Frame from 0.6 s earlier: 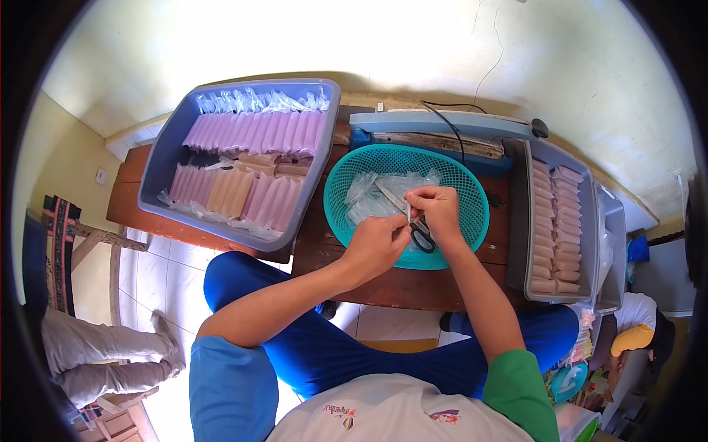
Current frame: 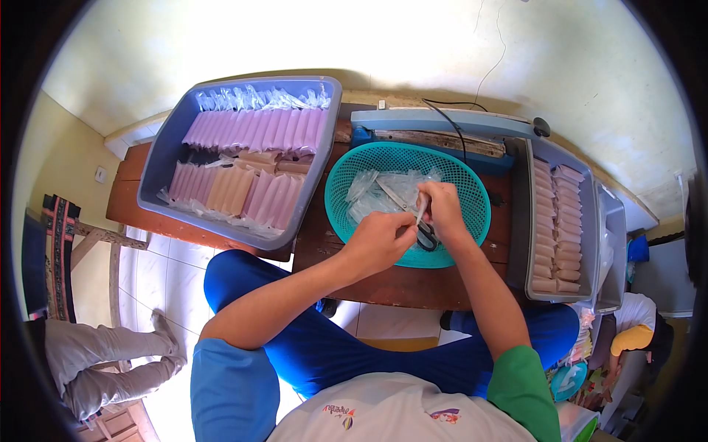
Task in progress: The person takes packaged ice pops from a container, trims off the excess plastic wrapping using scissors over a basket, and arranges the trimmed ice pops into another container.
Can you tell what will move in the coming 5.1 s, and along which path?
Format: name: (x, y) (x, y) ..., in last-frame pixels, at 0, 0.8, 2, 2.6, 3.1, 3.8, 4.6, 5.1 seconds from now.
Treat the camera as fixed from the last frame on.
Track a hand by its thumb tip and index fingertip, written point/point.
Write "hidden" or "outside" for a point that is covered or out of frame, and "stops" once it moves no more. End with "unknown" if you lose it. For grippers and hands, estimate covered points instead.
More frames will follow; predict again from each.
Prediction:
black-handled scissors: (408, 213) (414, 214) (448, 237) (442, 235) (441, 235) (440, 234) (439, 234) (438, 213)
tan wrapped ice pop: (406, 229) (377, 227) (390, 207) (395, 211) (395, 212) (394, 210) (393, 209) (391, 206)
left hand: (413, 229)/(410, 233) (384, 184)/(405, 197) (403, 208)/(402, 196) (407, 214)/(409, 199) (408, 216)/(411, 201) (404, 215)/(408, 200) (404, 214)/(407, 200) (406, 212)/(399, 190)
right hand: (421, 181)/(421, 204) (430, 223)/(428, 210) (446, 259)/(442, 246) (439, 254)/(435, 241) (437, 252)/(433, 243) unknown

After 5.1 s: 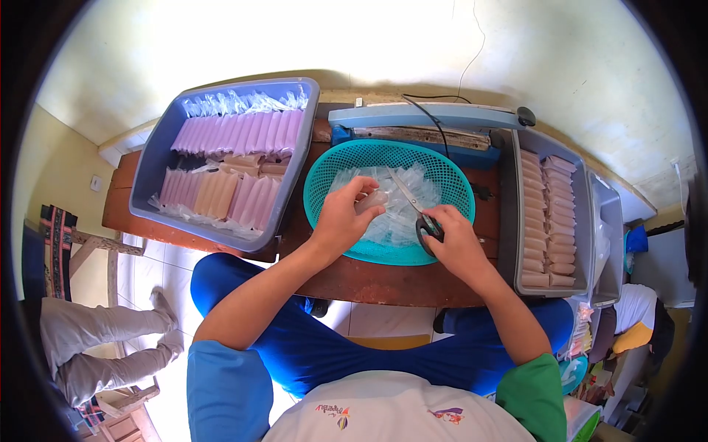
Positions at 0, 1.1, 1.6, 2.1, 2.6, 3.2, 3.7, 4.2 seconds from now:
tan wrapped ice pop: (367, 203) (442, 213) (530, 232) (542, 254) (538, 261) stops
left hand: (383, 209)/(376, 187) (427, 203)/(423, 182) (519, 237)/(525, 218) (529, 258)/(541, 250) (520, 263)/(531, 257) (523, 263)/(527, 263) (523, 262)/(527, 263) (535, 260)/(538, 258)
right hand: (424, 236)/(429, 213) (487, 216)/(479, 204) (544, 240)/(537, 229) (553, 263)/(550, 254) (548, 267)/(545, 260) (549, 265)/(547, 262) (550, 268)/(549, 264) (552, 265)/(553, 262)

